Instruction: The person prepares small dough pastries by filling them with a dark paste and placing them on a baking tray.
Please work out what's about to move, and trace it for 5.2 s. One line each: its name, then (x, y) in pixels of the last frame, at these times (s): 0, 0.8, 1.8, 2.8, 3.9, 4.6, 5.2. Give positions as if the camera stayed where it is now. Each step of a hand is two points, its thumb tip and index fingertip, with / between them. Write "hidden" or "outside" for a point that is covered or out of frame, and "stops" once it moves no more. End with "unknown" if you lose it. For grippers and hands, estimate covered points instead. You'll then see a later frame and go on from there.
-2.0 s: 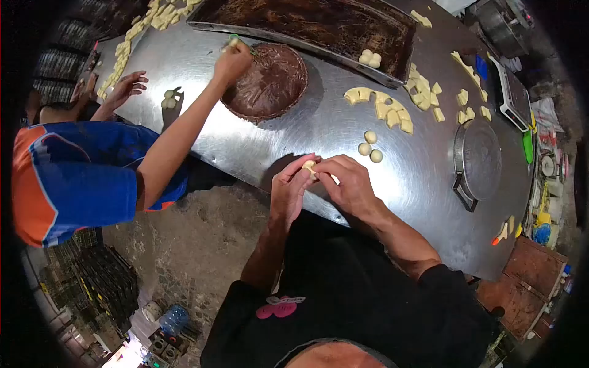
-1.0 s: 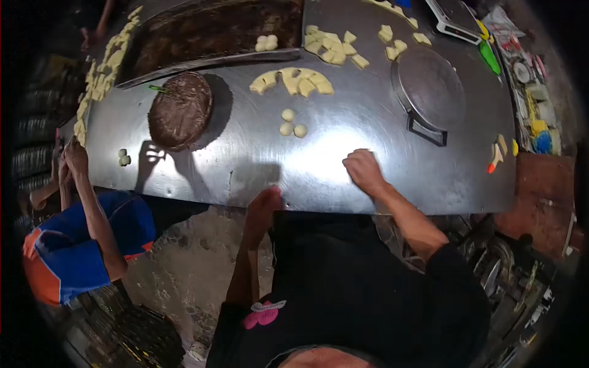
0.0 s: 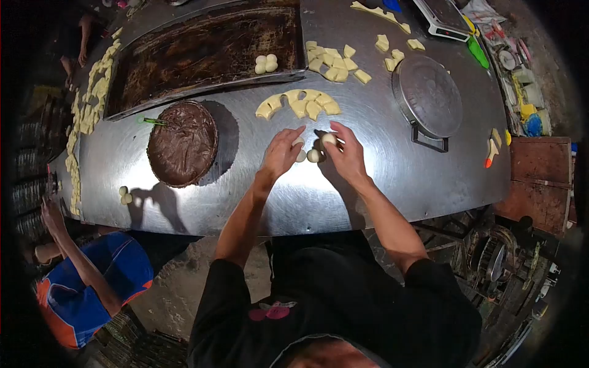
round metal pan with handle: (428, 97) (428, 97) (428, 97) (428, 97) (428, 97) (430, 94) (440, 96)
cluster of dough balls: (306, 153) (307, 154) (323, 174) (323, 178) (213, 64) (220, 67) (220, 67)
left hand: (301, 145)/(303, 127) (304, 160)/(306, 141) (295, 203)/(287, 188) (322, 185)/(320, 162) (201, 240)/(196, 231) (232, 204)/(232, 196) (304, 232)/(298, 220)
right hand: (327, 142)/(332, 123) (314, 161)/(309, 131) (337, 172)/(322, 146) (333, 192)/(328, 161) (206, 73)/(211, 61) (416, 107)/(422, 107) (428, 132)/(436, 135)

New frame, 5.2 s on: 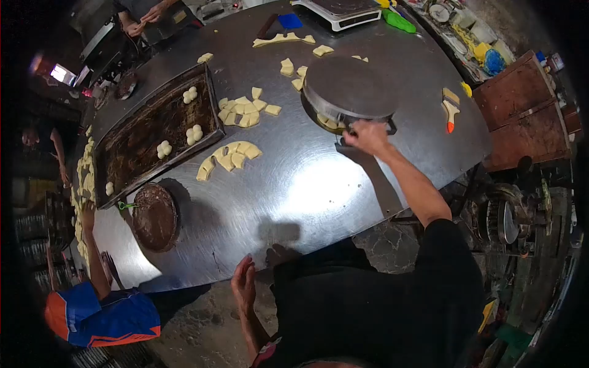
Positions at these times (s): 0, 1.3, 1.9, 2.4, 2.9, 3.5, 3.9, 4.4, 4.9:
round metal pan with handle: (350, 90) (459, 267) (478, 252) (483, 225) (484, 222) hidden hidden hidden hidden
curved strip of cut dough: (227, 157) (227, 157) (227, 157) (227, 157) (227, 157) (227, 157) (228, 158) (225, 203) (218, 209)
left hand: (251, 266)/(248, 257) (441, 258)/(442, 244) (470, 245)/(465, 231) (380, 284)/(373, 274) (341, 304)/(331, 298) (255, 250)/(248, 238) (199, 166)/(189, 160) (208, 201)/(207, 192) (238, 214)/(240, 199)
right hand: (345, 133)/(357, 131) (461, 299)/(456, 301) (474, 282)/(470, 276) (487, 256)/(483, 247) (465, 247)/(459, 249) (317, 192)/(312, 178) (235, 143)/(239, 128) (217, 199)/(217, 193) (248, 201)/(254, 198)

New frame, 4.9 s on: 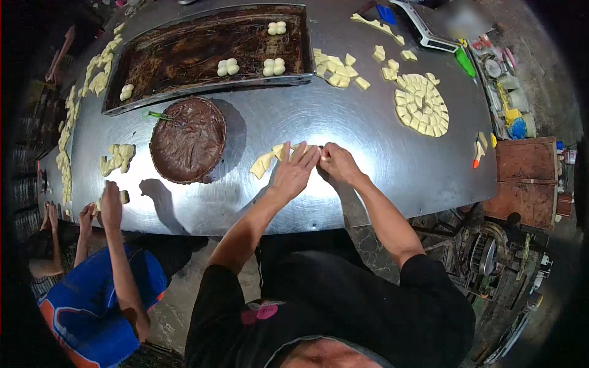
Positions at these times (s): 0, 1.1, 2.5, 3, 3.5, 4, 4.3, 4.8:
small filled dough piece: hidden (314, 176) (230, 184) (289, 203) (247, 194) (300, 179) (354, 178) (350, 166)
left hand: (309, 167)/(317, 152) (302, 179)/(306, 167) (220, 196)/(221, 190) (275, 204)/(273, 196) (244, 199)/(248, 186) (297, 185)/(301, 173) (304, 189)/(301, 182) (287, 166)/(280, 163)
right hand: (323, 157)/(330, 156) (324, 170)/(314, 154) (237, 179)/(219, 174) (302, 202)/(294, 197) (259, 201)/(250, 193) (306, 188)/(308, 184) (364, 195)/(359, 184) (339, 157)/(340, 154)

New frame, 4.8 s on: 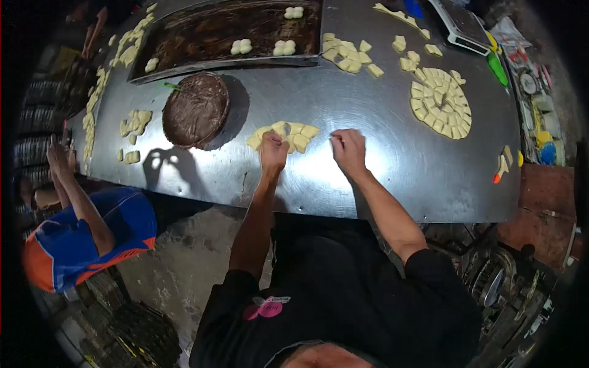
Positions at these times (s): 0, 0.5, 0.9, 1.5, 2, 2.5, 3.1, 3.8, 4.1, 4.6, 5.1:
small filled dough piece: (348, 152) (345, 138) (342, 127) stops
small filled dough piece: hidden (275, 181) (282, 184) (311, 173) (287, 163) (196, 126) (200, 150) (273, 171) (279, 186) (247, 173) (344, 161)
left hand: (283, 144)/(277, 141) (273, 200)/(277, 189) (278, 190)/(276, 184) (305, 173)/(304, 163) (266, 168)/(273, 157) (210, 194)/(207, 184) (191, 176)/(196, 167) (256, 177)/(257, 171) (262, 183)/(263, 175) (227, 167)/(238, 160) (312, 172)/(310, 157)
right hand: (334, 139)/(336, 137) (339, 171)/(336, 165) (338, 136)/(344, 117) (312, 173)/(311, 166) (281, 165)/(276, 154) (195, 126)/(179, 122) (185, 149)/(177, 148) (274, 178)/(266, 162) (270, 181)/(269, 174) (234, 172)/(231, 161) (343, 167)/(344, 163)

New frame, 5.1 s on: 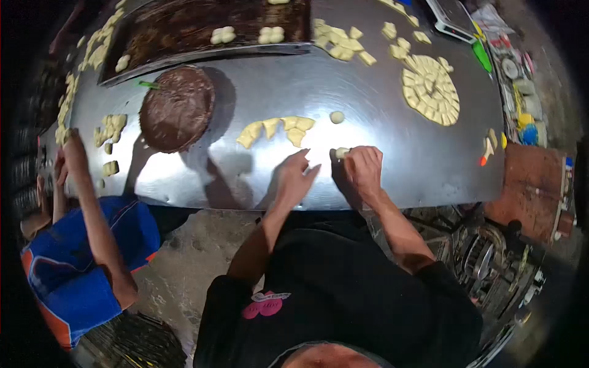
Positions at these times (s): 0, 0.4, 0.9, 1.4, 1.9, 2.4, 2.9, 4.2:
small filled dough piece: (341, 153) hidden hidden hidden (335, 118) (352, 122) stops
small flat dough piece: (295, 137) (305, 138) (297, 170) (283, 167) (268, 164) (268, 172) (267, 180) (267, 180)
small filled dough piece: hidden hidden (306, 125) (306, 125) (306, 125) (306, 123) (369, 157) (187, 124)
left hand: (312, 167)/(308, 151) (309, 145)/(305, 141) (282, 187)/(280, 176) (285, 175)/(281, 169) (265, 164)/(263, 157) (274, 169)/(263, 157) (338, 160)/(325, 147) (218, 181)/(207, 165)
right hand: (345, 161)/(347, 157) (348, 165)/(345, 163) (370, 152)/(371, 153) (354, 142)/(354, 138) (325, 124)/(326, 111) (306, 126)/(311, 117) (368, 168)/(368, 152) (186, 127)/(167, 117)

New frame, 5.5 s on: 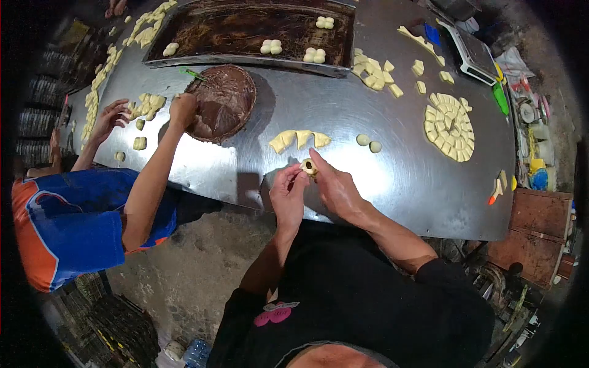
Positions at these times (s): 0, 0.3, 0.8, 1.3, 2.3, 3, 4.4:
small flat dough piece: (290, 186) (290, 186) (290, 186) (290, 186) (290, 186) (275, 184) (330, 177)
small filled dough piece: (309, 167) (310, 189) (274, 167) (370, 181) hidden (365, 124) (374, 133)
small flat dough piece: (321, 140) (321, 140) (321, 140) (321, 140) (340, 191) (292, 183) hidden
left hand: (303, 175)/(299, 167) (303, 183)/(306, 174) (269, 167)/(280, 157) (330, 205)/(330, 194) (334, 183)/(335, 182) (274, 177)/(276, 173) (330, 177)/(331, 168)
right hand: (321, 182)/(313, 150) (315, 178)/(314, 173) (285, 168)/(282, 161) (375, 201)/(373, 191) (390, 195)/(389, 194) (361, 126)/(364, 120) (343, 177)/(341, 174)

